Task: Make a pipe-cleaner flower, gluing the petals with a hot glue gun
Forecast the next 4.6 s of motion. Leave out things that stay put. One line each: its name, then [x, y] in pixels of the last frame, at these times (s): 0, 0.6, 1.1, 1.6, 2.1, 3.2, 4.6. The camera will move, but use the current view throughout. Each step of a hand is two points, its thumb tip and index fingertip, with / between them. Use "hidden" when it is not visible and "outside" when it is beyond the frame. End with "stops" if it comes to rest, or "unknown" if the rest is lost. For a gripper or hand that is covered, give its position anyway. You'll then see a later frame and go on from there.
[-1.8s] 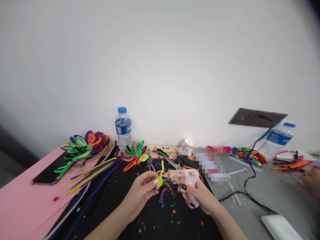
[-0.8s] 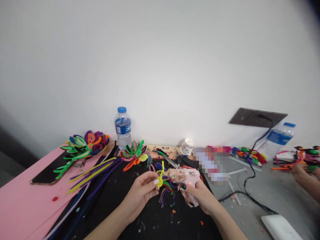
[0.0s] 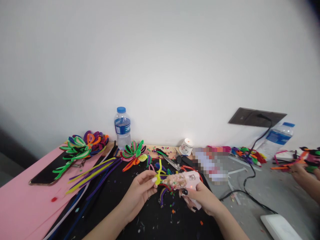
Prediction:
right hand: [182, 189]/[182, 189] [181, 188]/[183, 189] [182, 187]/[185, 191] [182, 186]/[186, 197] [182, 186]/[186, 197] [181, 188]/[185, 196] [181, 188]/[185, 194]

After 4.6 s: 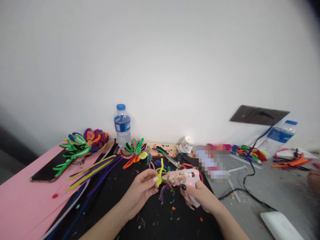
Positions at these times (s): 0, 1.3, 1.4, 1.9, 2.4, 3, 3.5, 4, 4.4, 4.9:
right hand: [182, 185]/[185, 191] [182, 183]/[186, 191] [182, 184]/[187, 193] [182, 182]/[183, 186] [182, 181]/[185, 187] [183, 179]/[184, 184] [181, 184]/[185, 189] [181, 183]/[185, 188] [180, 187]/[187, 194] [181, 185]/[178, 179]

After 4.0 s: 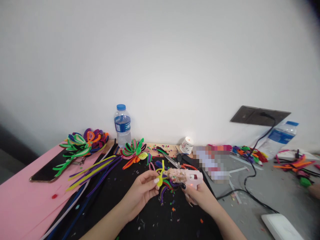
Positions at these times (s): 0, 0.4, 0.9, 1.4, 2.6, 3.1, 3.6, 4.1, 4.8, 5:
right hand: [181, 184]/[185, 189] [180, 188]/[187, 196] [181, 186]/[179, 179] unknown

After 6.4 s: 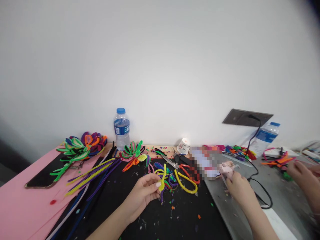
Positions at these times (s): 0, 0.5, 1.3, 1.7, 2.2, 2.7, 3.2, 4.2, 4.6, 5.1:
yellow pipe-cleaner coil: [162, 185] [162, 186] [162, 185] [161, 182] [159, 177] [158, 176] [157, 175] [159, 176] [159, 178] [160, 180]
pink hot glue gun: [227, 169] [230, 174] [233, 178] stops
left hand: [161, 184]/[160, 182] [161, 185]/[161, 183] [161, 183]/[161, 183] [160, 181]/[160, 180] [156, 177]/[156, 175] [156, 177]/[155, 174] [156, 178]/[154, 175] [160, 177]/[159, 170] [159, 180]/[157, 176] [163, 185]/[162, 176]
right hand: [229, 177]/[231, 177] [230, 174]/[228, 170] [173, 173]/[173, 172] [171, 175]/[172, 178] [167, 179]/[168, 181] [165, 180]/[167, 182] [164, 180]/[167, 185] [163, 180]/[164, 184] [165, 179]/[166, 184] [166, 180]/[167, 184]

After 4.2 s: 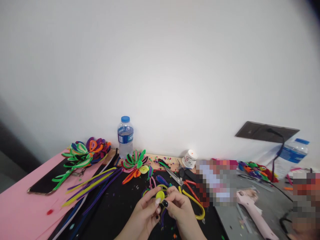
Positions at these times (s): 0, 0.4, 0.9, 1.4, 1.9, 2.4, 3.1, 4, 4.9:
yellow pipe-cleaner coil: [161, 196] [160, 198] [161, 202] [160, 208] [160, 209] [160, 208] [160, 204] [159, 206] [162, 203]
left hand: [161, 199]/[161, 188] [160, 202]/[158, 195] [164, 209]/[163, 196] [164, 217]/[164, 207] [164, 216]/[163, 209] [163, 215]/[162, 208] [162, 211]/[160, 202] stops
right hand: [164, 202]/[165, 207] [166, 202]/[168, 207] [168, 203]/[168, 208] [169, 205]/[171, 210] [169, 210]/[171, 213] [169, 207]/[170, 207] [167, 206]/[171, 208] [166, 209]/[163, 211] [171, 204]/[170, 210]

